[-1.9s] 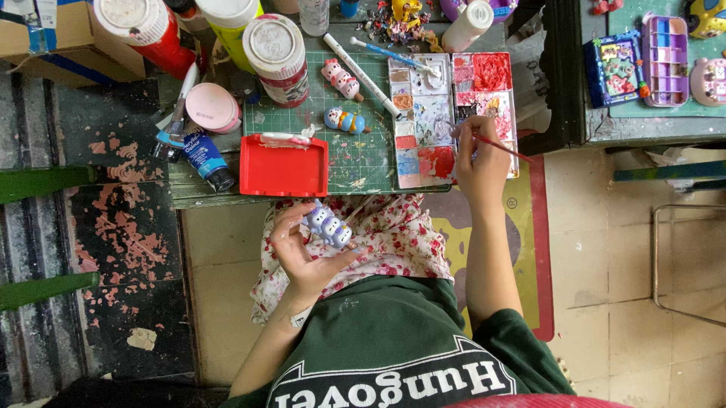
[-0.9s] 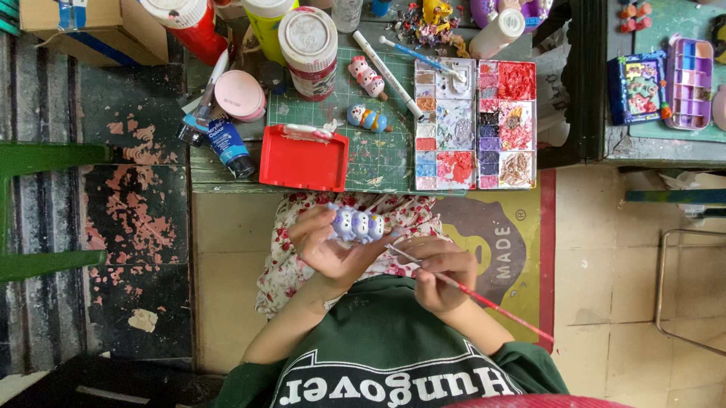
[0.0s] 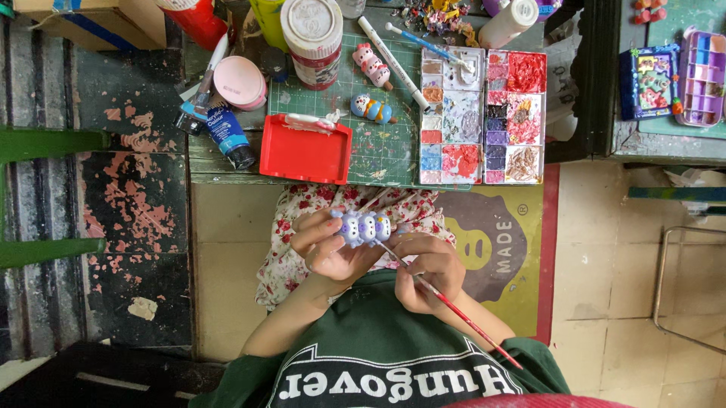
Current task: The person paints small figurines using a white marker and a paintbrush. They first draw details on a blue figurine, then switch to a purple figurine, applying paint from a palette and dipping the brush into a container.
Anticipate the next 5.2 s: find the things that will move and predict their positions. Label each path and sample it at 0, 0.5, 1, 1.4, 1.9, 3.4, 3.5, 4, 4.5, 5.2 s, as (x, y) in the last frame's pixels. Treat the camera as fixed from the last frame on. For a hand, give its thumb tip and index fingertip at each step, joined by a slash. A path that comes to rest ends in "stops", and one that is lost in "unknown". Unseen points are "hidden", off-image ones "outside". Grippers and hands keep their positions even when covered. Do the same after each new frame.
purple stacked figurine: (364, 228) (336, 217) (338, 218) (338, 217) (340, 218) (358, 233) stops
red-handled paintbrush: (449, 305) (511, 195) (498, 179) (531, 153) (507, 164) (440, 309) stops
left hand: (392, 228)/(339, 239) (376, 215)/(304, 223) (378, 217)/(306, 223) (378, 218)/(309, 222) (380, 218)/(310, 222) (392, 233)/(333, 246) stops
right hand: (401, 262)/(414, 260) (489, 147)/(486, 147) (476, 145)/(485, 144) (500, 117)/(500, 122) (485, 133)/(491, 125) (392, 263)/(410, 267) stops

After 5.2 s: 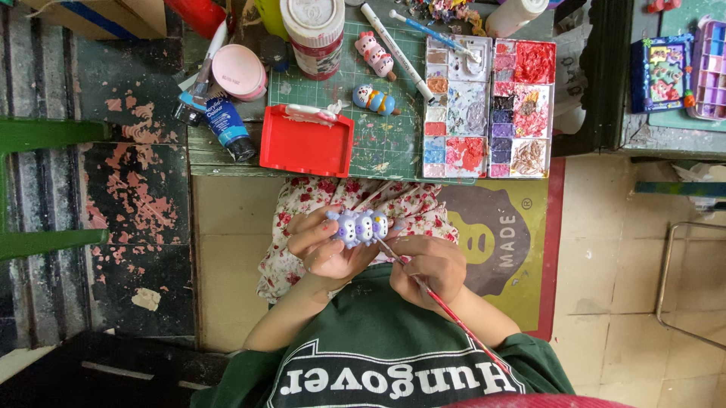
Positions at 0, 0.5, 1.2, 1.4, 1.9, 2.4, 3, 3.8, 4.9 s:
purple stacked figurine: (361, 228) (360, 228) (361, 227) (362, 228) (362, 228) (363, 226) (364, 225) (350, 210) (346, 218)
red-handled paintbrush: (441, 303) (441, 305) (441, 303) (440, 303) (441, 305) (447, 305) (443, 305) (478, 290) (425, 300)
left hand: (398, 229)/(339, 239) (396, 229)/(339, 241) (397, 226)/(338, 239) (396, 226)/(339, 239) (397, 227)/(340, 240) (398, 229)/(344, 239) (396, 225)/(343, 239) (396, 229)/(328, 223) (392, 219)/(316, 226)
right hand: (394, 254)/(411, 259) (389, 257)/(409, 258) (397, 255)/(409, 262) (395, 254)/(411, 257) (392, 256)/(408, 260) (398, 257)/(415, 261) (394, 254)/(408, 257) (440, 255)/(462, 255) (372, 255)/(391, 258)

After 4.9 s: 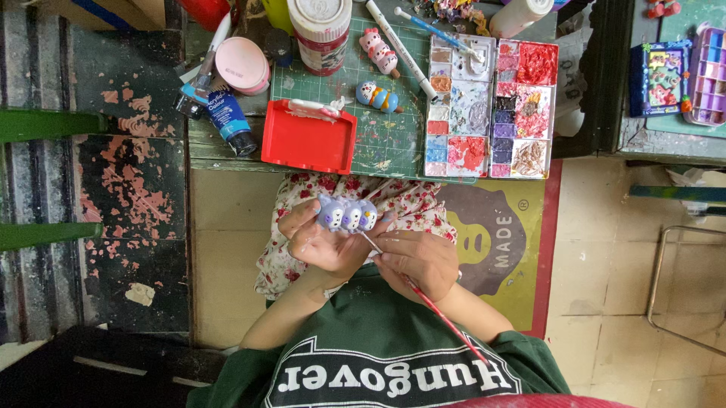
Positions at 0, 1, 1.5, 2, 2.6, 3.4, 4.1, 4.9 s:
purple stacked figurine: (346, 215) (351, 216) (352, 216) (351, 216) (350, 216) (353, 192) (367, 192) (372, 190)
red-handled paintbrush: (424, 298) (421, 295) (415, 294) (415, 293) (417, 292) (481, 256) (474, 222) (472, 237)
left hand: (392, 217)/(317, 222) (390, 217)/(321, 228) (389, 221)/(325, 229) (390, 222)/(325, 232) (390, 220)/(325, 230) (386, 221)/(320, 183) (387, 227)/(342, 175) (390, 223)/(346, 172)
right hand: (372, 253)/(391, 255) (375, 243)/(390, 248) (370, 247)/(384, 252) (370, 245)/(383, 251) (373, 246)/(383, 250) (447, 218)/(463, 218) (447, 211)/(439, 212) (427, 227)/(428, 224)

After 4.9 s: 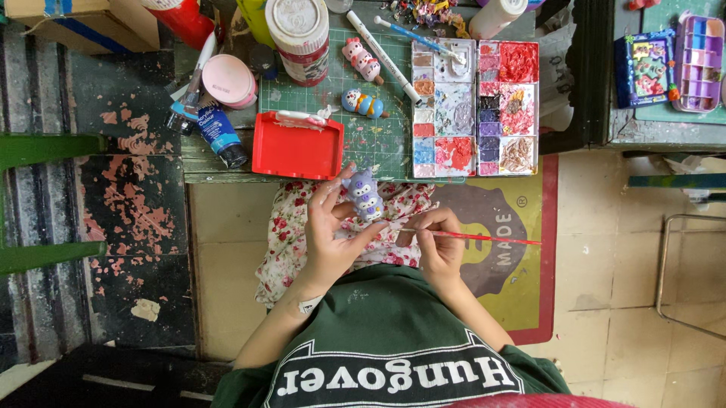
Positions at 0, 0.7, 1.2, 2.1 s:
purple stacked figurine: (364, 195) (358, 193) (349, 189) (356, 197)
red-handled paintbrush: (467, 236) (484, 249) (477, 245) (487, 228)
left hand: (384, 226)/(338, 178) (377, 214)/(334, 178) (372, 209)/(321, 176) (378, 219)/(335, 178)
right hand: (422, 228)/(424, 226) (427, 217)/(432, 211) (438, 216)/(439, 209) (466, 202)/(466, 192)

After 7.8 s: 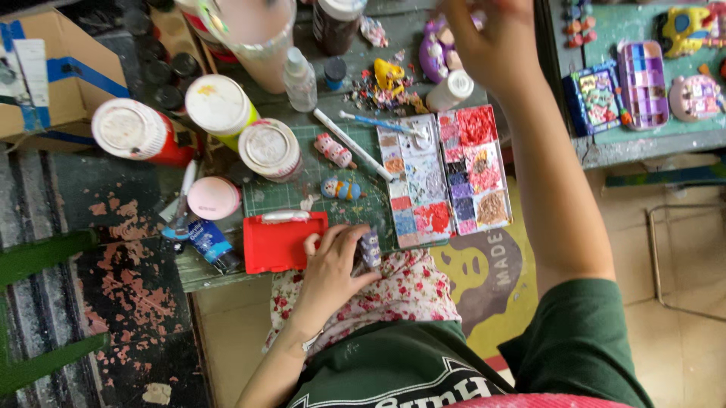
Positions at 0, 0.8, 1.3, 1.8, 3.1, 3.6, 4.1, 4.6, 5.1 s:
red-handled paintbrush: hidden (466, 48) (529, 133) (544, 179) (419, 307) (432, 288) (417, 295) (429, 271) (434, 264)
yellow paint bottle with white lid: (225, 116) (225, 116) (238, 105) (171, 81) (402, 302) (415, 301) (407, 303) (409, 294) (411, 289)
left hand: (379, 278)/(365, 228) (256, 215)/(253, 206) (263, 131)/(221, 65) (212, 109)/(122, 52) (399, 306)/(409, 278) (401, 314)/(414, 280) (399, 314)/(415, 284) (401, 309)/(415, 266) (410, 310)/(418, 256)

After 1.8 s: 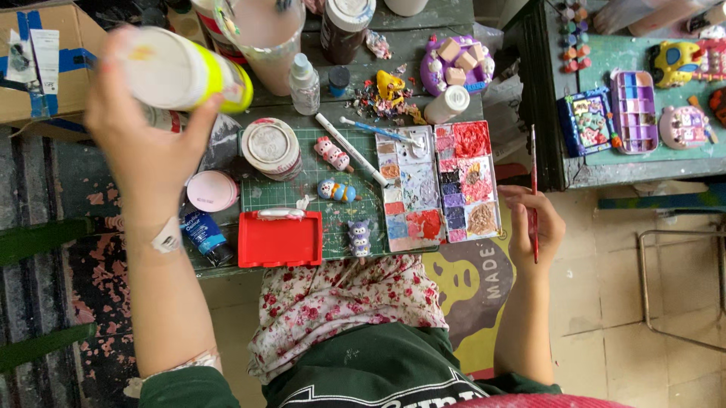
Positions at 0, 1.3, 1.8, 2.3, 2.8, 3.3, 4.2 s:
red-handled paintbrush: (534, 195) (407, 313) (421, 295) (406, 302) (420, 279) (425, 272) (434, 277)
yellow paint bottle with white lid: (181, 75) (390, 306) (403, 307) (395, 308) (398, 300) (400, 295) (406, 293)
left hand: (218, 106)/(137, 46) (388, 312)/(400, 286) (389, 321)/(404, 287) (388, 321)/(405, 291) (390, 315)/(406, 273) (398, 317)/(409, 264) (400, 312)/(408, 262)
right hand: (520, 200)/(514, 198) (377, 303)/(392, 299) (393, 307)/(413, 304) (382, 312)/(400, 309) (384, 310)/(409, 291) (387, 312)/(412, 274) (398, 308)/(419, 272)

